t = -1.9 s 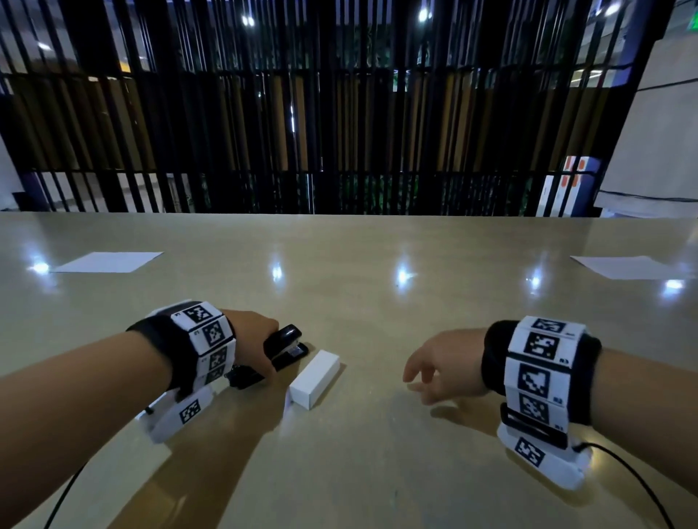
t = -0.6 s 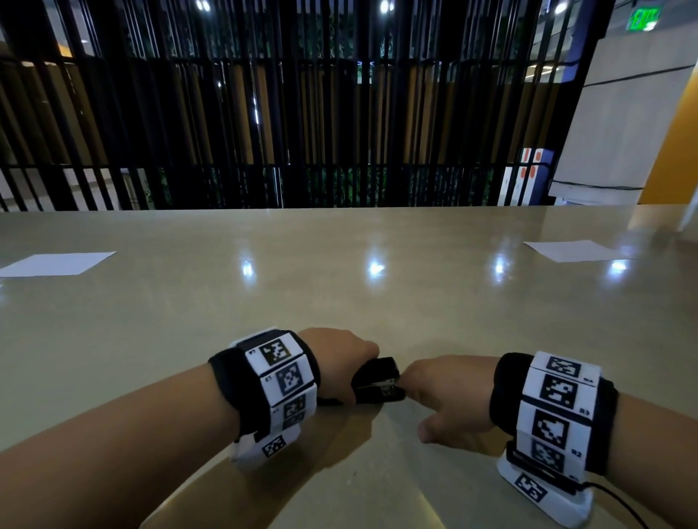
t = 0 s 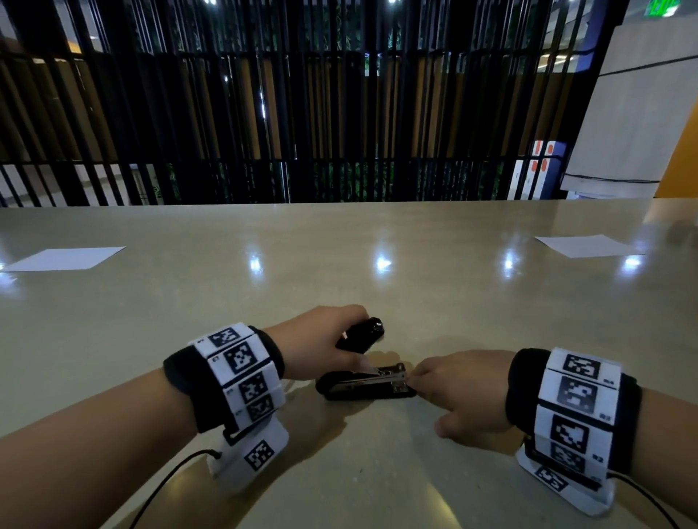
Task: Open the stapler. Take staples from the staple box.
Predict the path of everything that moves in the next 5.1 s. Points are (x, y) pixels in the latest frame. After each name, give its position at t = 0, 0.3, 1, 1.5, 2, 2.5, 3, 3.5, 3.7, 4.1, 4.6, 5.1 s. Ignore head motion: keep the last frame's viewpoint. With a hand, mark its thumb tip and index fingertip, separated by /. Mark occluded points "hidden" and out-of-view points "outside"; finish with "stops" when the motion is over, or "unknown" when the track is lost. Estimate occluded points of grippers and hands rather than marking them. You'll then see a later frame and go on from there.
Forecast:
black stapler: (363, 377) (350, 379) (352, 397) (347, 401) (341, 403) stops
small white staple box: (283, 364) (283, 364) (283, 364) (283, 364) (283, 364) (291, 353) (355, 336) (363, 335) (362, 343) stops
left hand: (374, 361)/(370, 340) (342, 347)/(339, 331) (294, 400)/(292, 380) (292, 416)/(288, 394) (294, 331)/(282, 318) (288, 372)/(293, 340) (361, 323)/(346, 322) (359, 330)/(362, 324) (358, 340)/(347, 333) stops
right hand: (423, 422)/(400, 376) (435, 428)/(401, 379) (467, 437)/(442, 412) (468, 440)/(449, 415) (459, 431)/(423, 399) (451, 399)/(429, 393) (381, 337)/(364, 320) (358, 328)/(378, 325) (355, 328)/(376, 327) (361, 319)/(374, 320) (363, 311)/(375, 321) (374, 304)/(358, 314)

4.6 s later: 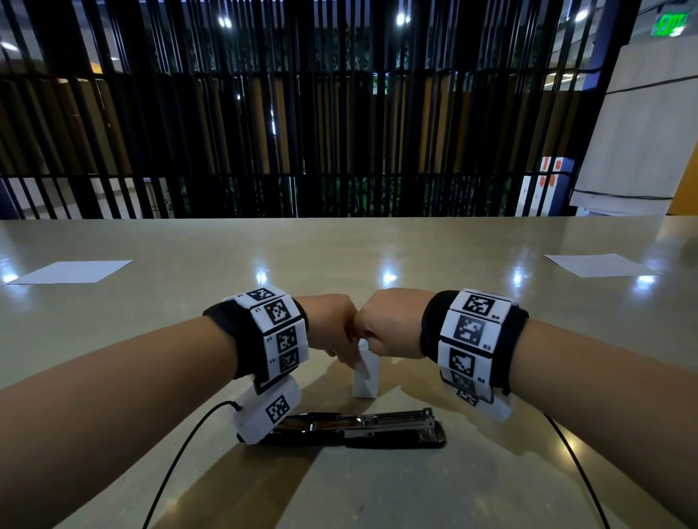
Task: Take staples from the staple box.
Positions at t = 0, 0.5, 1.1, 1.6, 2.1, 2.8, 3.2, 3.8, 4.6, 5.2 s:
left hand: (364, 363)/(350, 355) (362, 364)/(353, 355) (366, 367)/(356, 351) (357, 369)/(345, 354) (367, 343)/(365, 333) (366, 350)/(380, 329) (361, 357)/(354, 337) (361, 358)/(361, 347) stops
right hand: (367, 333)/(379, 343) (378, 326)/(361, 336) (372, 353)/(358, 348) (367, 346)/(352, 353) (372, 341)/(354, 349) (370, 345)/(354, 338) (368, 346)/(377, 343) (370, 344)/(369, 355) (377, 347)/(368, 346) (372, 342)/(374, 355)

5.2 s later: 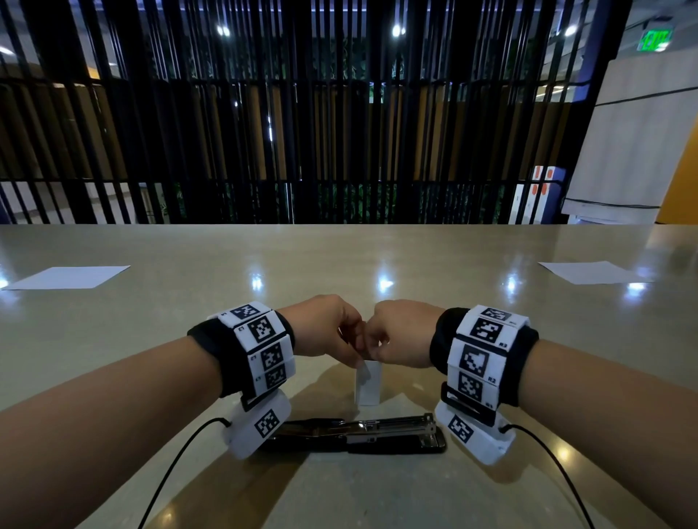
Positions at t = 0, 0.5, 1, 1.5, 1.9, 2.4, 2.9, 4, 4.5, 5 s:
strip of metal staples: hidden hidden (374, 323) (403, 314) hidden hidden hidden hidden hidden hidden
left hand: (365, 363)/(365, 351) (365, 362)/(364, 343) (366, 362)/(365, 341) (367, 360)/(363, 341) (368, 361)/(362, 334) (367, 357)/(367, 350) (366, 358)/(364, 354) (365, 361)/(367, 345) (366, 362)/(367, 344) (369, 362)/(368, 356)
right hand: (374, 348)/(376, 362) (368, 341)/(369, 338) (370, 339)/(375, 322) (407, 313)/(391, 322) (408, 342)/(368, 344) (412, 343)/(371, 343) (379, 318)/(370, 333) (364, 344)/(370, 342) (370, 347)/(362, 345) (391, 347)/(366, 348)

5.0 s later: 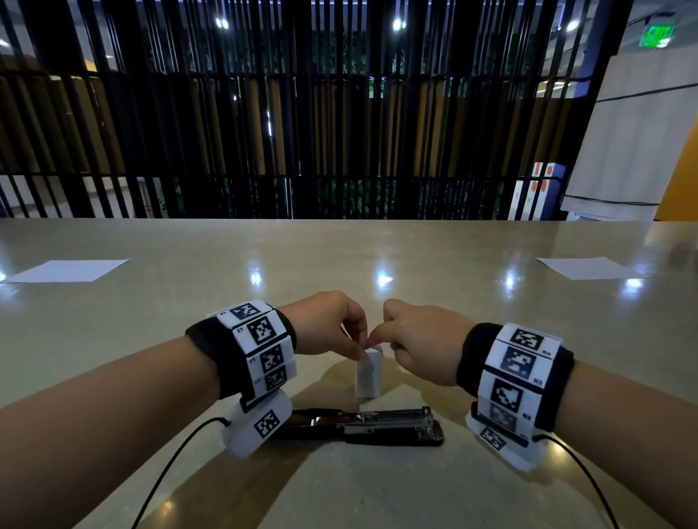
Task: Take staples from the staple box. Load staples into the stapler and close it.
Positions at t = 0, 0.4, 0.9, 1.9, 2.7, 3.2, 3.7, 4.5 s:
black stapler: (344, 428) (344, 428) (345, 427) (342, 427) (343, 427) (358, 424) (375, 429) (376, 435)
strip of metal staples: hidden (400, 339) (396, 412) (389, 414) (400, 419) (400, 419) hidden hidden
left hand: (367, 354)/(366, 348) (360, 346)/(359, 333) (326, 450)/(332, 419) (318, 441)/(330, 417) (269, 444)/(277, 422) (333, 380)/(334, 361) (392, 427)/(390, 399) (399, 434)/(396, 409)
right hand: (389, 339)/(364, 340) (391, 345)/(378, 327) (393, 414)/(382, 402) (388, 421)/(381, 407) (423, 417)/(412, 411) (414, 422)/(409, 414) (407, 432)/(381, 367) (454, 469)/(471, 455)

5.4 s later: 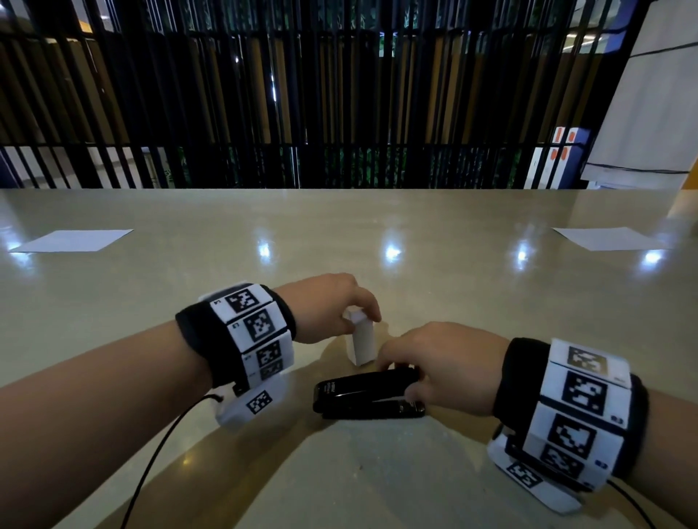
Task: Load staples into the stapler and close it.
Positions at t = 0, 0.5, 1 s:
black stapler: (368, 395) (321, 366) (273, 343)
small white staple box: (360, 338) (303, 325) (271, 313)
left hand: (358, 325)/(381, 317) (291, 327)/(288, 316) (261, 316)/(263, 308)
right hand: (396, 392)/(370, 368) (347, 353)/(328, 338) (294, 340)/(285, 324)

